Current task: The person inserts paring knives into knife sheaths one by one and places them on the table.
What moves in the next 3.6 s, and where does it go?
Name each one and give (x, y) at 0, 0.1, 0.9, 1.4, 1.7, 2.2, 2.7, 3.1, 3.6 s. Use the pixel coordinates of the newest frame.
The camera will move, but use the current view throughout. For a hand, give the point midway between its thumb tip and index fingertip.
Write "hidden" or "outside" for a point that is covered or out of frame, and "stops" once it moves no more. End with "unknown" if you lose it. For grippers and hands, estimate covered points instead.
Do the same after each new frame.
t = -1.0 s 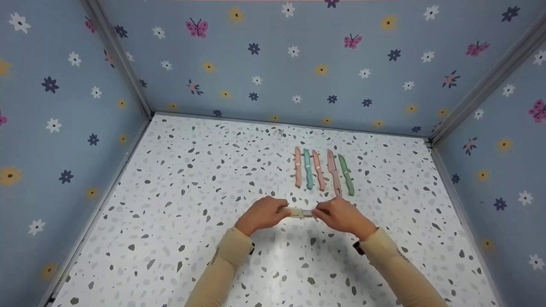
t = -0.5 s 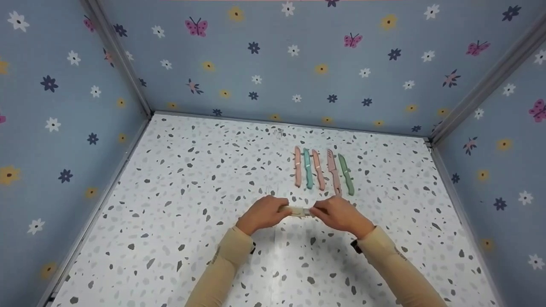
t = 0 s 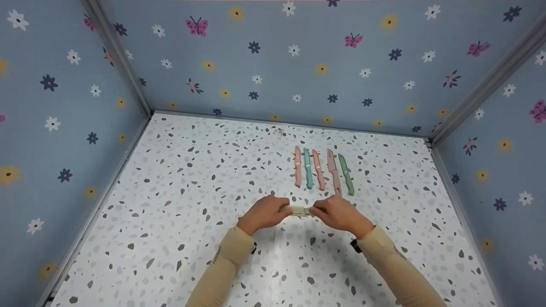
cream-handled paring knife: (311, 211) (310, 211) (309, 211) (311, 213) (316, 213) (325, 208) (346, 196) (365, 188) (370, 184)
cream knife sheath: (295, 211) (295, 211) (296, 210) (298, 212) (299, 213) (304, 203) (330, 185) (352, 174) (362, 172)
left hand: (283, 209) (284, 208) (285, 208) (285, 210) (282, 209) (269, 203) (255, 201) (248, 202) (244, 203)
right hand: (306, 210) (306, 210) (304, 209) (304, 210) (309, 210) (321, 205) (340, 194) (359, 189) (366, 184)

